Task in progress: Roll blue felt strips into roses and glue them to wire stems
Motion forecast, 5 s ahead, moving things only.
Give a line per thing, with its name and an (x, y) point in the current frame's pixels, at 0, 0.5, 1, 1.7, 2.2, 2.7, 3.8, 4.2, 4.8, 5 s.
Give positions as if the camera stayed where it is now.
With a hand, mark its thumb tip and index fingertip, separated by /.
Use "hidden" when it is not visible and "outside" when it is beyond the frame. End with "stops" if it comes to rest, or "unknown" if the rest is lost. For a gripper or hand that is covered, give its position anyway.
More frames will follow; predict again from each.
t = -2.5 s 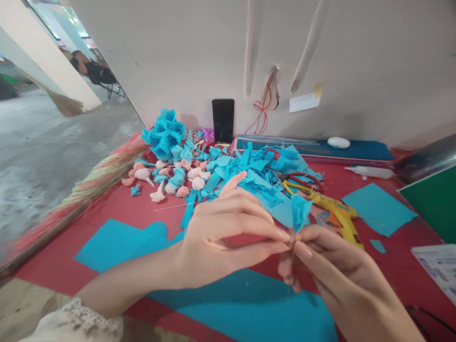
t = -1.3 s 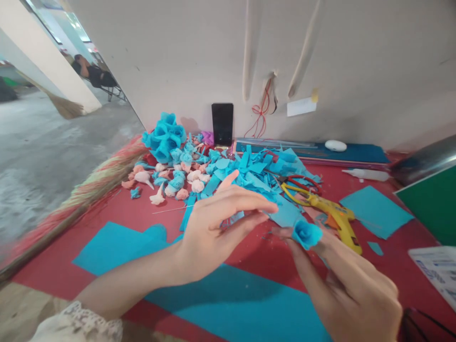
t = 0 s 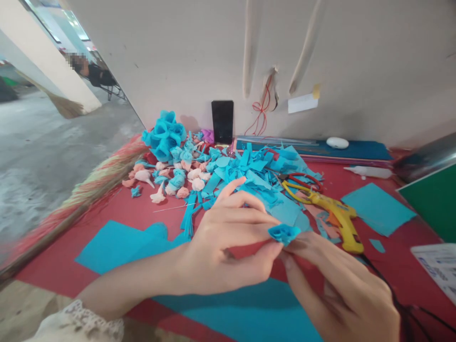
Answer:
blue rose on a wire stem: (284, 234) (287, 238) (297, 258) (304, 254) (306, 272) (308, 264) (308, 239) (296, 235) (231, 238) (236, 229)
left hand: (276, 235)/(284, 252) (276, 240)/(293, 250) (289, 251)/(297, 247) (299, 269)/(297, 241) (293, 255)/(296, 255) (295, 259)/(293, 251) (268, 216)/(255, 235) (214, 253)/(222, 253) (202, 262)/(210, 255) (204, 261)/(206, 261)
right hand: (293, 255)/(283, 249) (290, 252)/(281, 248) (291, 247)/(277, 257) (295, 246)/(285, 261) (297, 242)/(281, 256) (296, 247)/(279, 256) (289, 241)/(278, 247) (276, 250)/(269, 255) (237, 263)/(235, 266) (240, 258)/(237, 251)

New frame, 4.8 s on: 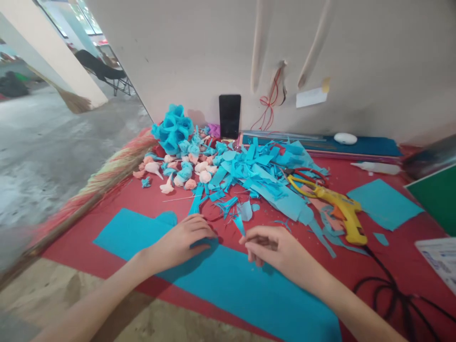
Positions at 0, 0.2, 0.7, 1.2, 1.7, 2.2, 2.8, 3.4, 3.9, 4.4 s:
blue rose on a wire stem: (239, 223) (244, 215) (252, 218) (280, 217) (275, 220) (233, 241) (232, 237) (398, 195) (402, 258) (389, 265)
blue petal cutout: hidden hidden hidden hidden hidden (212, 238) (211, 238) (326, 215) (324, 196) (354, 229)
left hand: (211, 246)/(218, 240) (213, 245)/(215, 246) (212, 241)/(215, 241) (212, 240)/(213, 242) (210, 239)/(212, 241) (206, 242)/(207, 243) (207, 233)/(208, 236) (339, 244)/(330, 206) (328, 197)/(329, 204) (333, 229)/(349, 240)
right hand: (246, 245)/(243, 248) (248, 239)/(245, 235) (261, 226)/(256, 232) (280, 228)/(264, 240) (272, 232)/(261, 253) (242, 263)/(245, 255) (243, 257)/(243, 254) (320, 225)/(319, 221) (340, 231)/(320, 241) (339, 251)/(287, 276)

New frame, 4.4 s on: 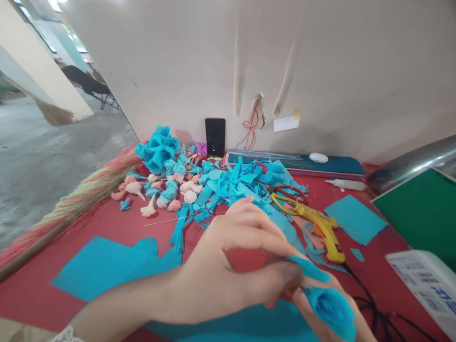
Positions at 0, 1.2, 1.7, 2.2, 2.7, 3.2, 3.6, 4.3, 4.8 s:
blue rose on a wire stem: (332, 312) (363, 224) (345, 224) (343, 224) (339, 227) (251, 257) (248, 248) (374, 271) (339, 265)
blue petal cutout: (309, 269) (297, 237) (287, 240) (287, 240) (284, 247) (247, 287) (242, 275) (295, 270) (304, 230)
blue petal cutout: hidden (249, 257) (220, 271) (218, 276) (212, 275) (205, 274) (205, 274) (205, 274) hidden
left hand: (297, 266)/(308, 278) (246, 255)/(246, 260) (220, 274)/(223, 265) (210, 284)/(222, 279) (230, 264)/(239, 262) (202, 262)/(221, 264) (186, 281)/(210, 274) (301, 292)/(296, 266) (300, 237)/(301, 241)
right hand: (289, 302)/(253, 325) (297, 243)/(302, 243) (293, 247)/(298, 254) (291, 244)/(297, 250) (289, 252)/(291, 259) (255, 281)/(262, 294) (248, 274)/(252, 282) (294, 267)/(296, 273) (312, 269)/(294, 274)

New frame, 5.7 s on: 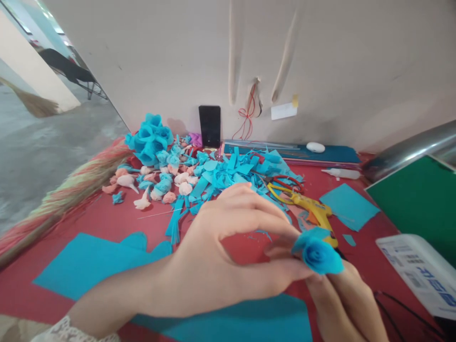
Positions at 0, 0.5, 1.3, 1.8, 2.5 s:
blue rose on a wire stem: (321, 256) (319, 245) (318, 241) (321, 249) (321, 248)
left hand: (312, 269)/(312, 257) (309, 250)/(307, 258) (312, 263)/(305, 252) (311, 266)/(302, 256) (312, 266)/(311, 266)
right hand: (286, 259)/(268, 238) (295, 251)/(283, 237) (295, 269)/(278, 242) (297, 271)/(276, 258) (303, 263)/(282, 262)

